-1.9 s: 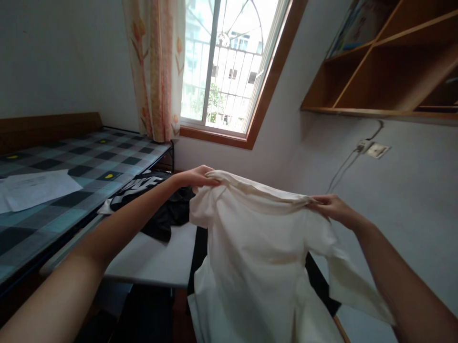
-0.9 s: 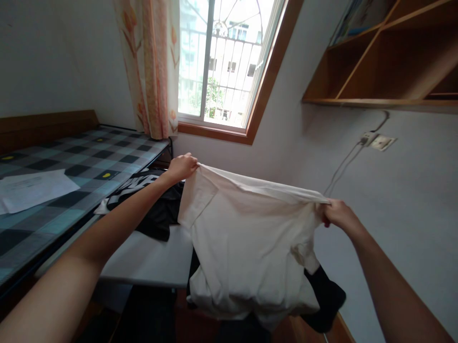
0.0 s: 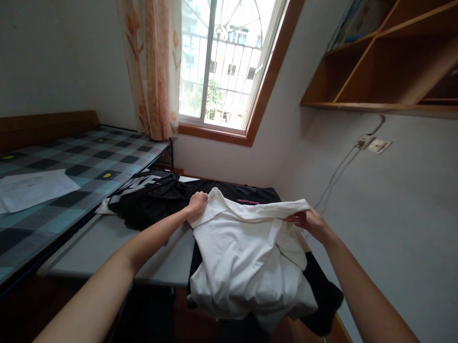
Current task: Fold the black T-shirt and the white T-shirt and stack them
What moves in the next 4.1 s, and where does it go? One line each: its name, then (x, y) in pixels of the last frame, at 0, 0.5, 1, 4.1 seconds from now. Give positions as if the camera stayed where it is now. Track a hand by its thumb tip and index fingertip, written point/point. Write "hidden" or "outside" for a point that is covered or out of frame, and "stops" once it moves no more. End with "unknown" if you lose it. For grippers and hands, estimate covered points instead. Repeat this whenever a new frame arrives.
white T-shirt: (248, 259) (246, 261) (246, 258) (236, 232)
left hand: (207, 201)/(207, 202) (190, 189)/(192, 187) (213, 202)/(215, 198) (203, 183)/(198, 182)

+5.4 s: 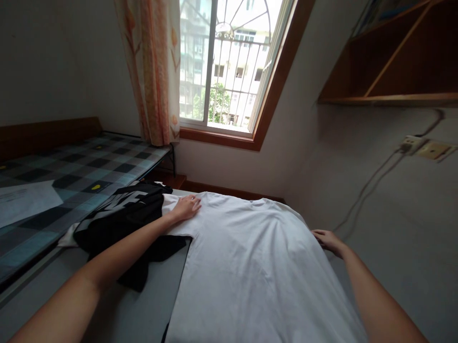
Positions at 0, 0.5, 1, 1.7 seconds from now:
white T-shirt: (254, 276) (252, 273) (251, 275) (242, 268)
right hand: (309, 232)/(307, 234) (327, 211)/(325, 212) unknown

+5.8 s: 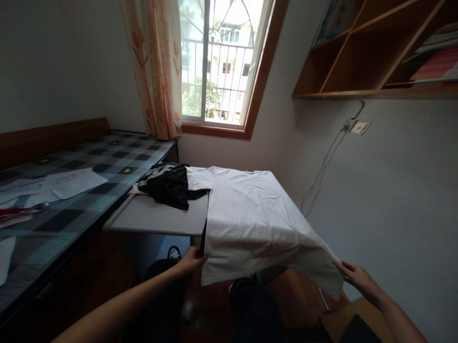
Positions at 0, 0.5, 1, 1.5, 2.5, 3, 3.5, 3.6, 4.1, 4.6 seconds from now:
white T-shirt: (254, 219) (243, 205) stops
black Nike T-shirt: (165, 185) (165, 185) (165, 185) (165, 185) (165, 185) (174, 188) (167, 144) (177, 127) (231, 161) (218, 191)
left hand: (211, 258)/(211, 253) (216, 210)/(218, 209) (216, 212)/(218, 203) (216, 213)/(218, 203) (211, 204)/(215, 200) (177, 172)/(175, 171) (154, 104)/(158, 110) (167, 90)/(169, 97) (210, 130)/(210, 134) (218, 183)/(220, 179)
right hand: (332, 263)/(336, 268) (306, 216)/(304, 215) (267, 201)/(267, 199) (261, 193)/(260, 193) (257, 188)/(256, 189) (258, 188)/(256, 189) (258, 188)/(256, 189) (258, 188)/(256, 189) (263, 185)/(261, 186) (258, 187)/(256, 187)

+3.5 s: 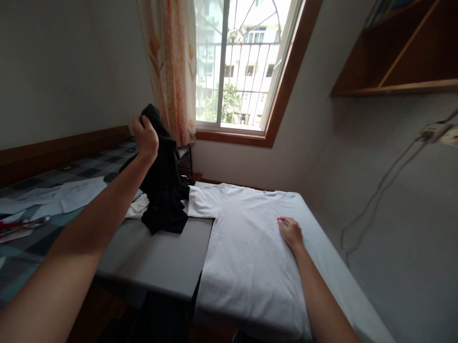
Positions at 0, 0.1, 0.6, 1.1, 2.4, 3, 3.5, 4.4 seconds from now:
black Nike T-shirt: (161, 162) (170, 142) (241, 191) (222, 227) (232, 233) (236, 244) (252, 205) (240, 217)
left hand: (143, 115)/(150, 121) (154, 96)/(160, 105) (214, 147)/(215, 150) (224, 215)/(226, 207) (247, 214)/(252, 215) (255, 219)/(272, 221) (234, 169)/(230, 168) (211, 191)/(209, 190)
right hand: (280, 220)/(278, 220) (280, 220)/(278, 220) (288, 218)/(285, 218) (281, 221)/(278, 218) (262, 227)/(257, 221) (266, 296)/(253, 287) (317, 196)/(314, 197) (287, 239)/(288, 238)

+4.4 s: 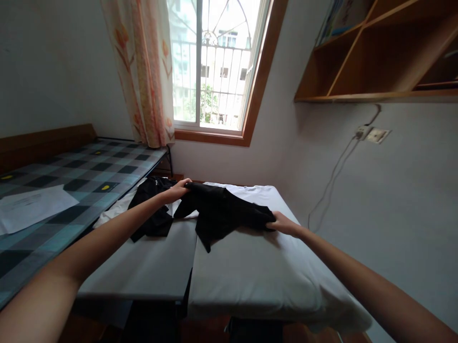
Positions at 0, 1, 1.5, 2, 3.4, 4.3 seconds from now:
black Nike T-shirt: (225, 212) (239, 167) (268, 229) (256, 254) (252, 247) (253, 244)
left hand: (195, 190)/(194, 189) (197, 141)/(202, 134) (201, 134)/(208, 137) (211, 199)/(213, 198) (197, 183)/(196, 183) (212, 204)/(211, 197)
right hand: (267, 226)/(267, 225) (290, 146)/(292, 141) (326, 147)/(324, 142) unknown

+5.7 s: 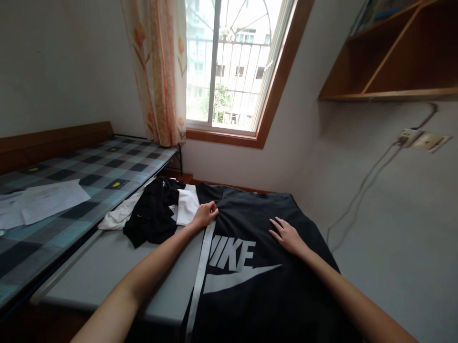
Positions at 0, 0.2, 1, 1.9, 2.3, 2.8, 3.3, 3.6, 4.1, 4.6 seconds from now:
black Nike T-shirt: (261, 262) (264, 268) hidden (274, 294) (280, 317) stops
black T-shirt with small white print: (153, 212) (153, 212) (153, 212) (153, 212) (153, 212) (155, 213) (159, 214) (157, 202) (223, 217) (216, 229)
left hand: (217, 210)/(215, 213) (219, 215)/(219, 210) (216, 270)/(220, 255) (206, 227)/(208, 222) (201, 208)/(203, 207) (172, 198)/(170, 189) (158, 189)/(159, 188) (158, 156)/(158, 155) (232, 172)/(231, 163) (198, 210)/(195, 213)
right hand: (271, 230)/(270, 220) (291, 236)/(291, 231) unknown

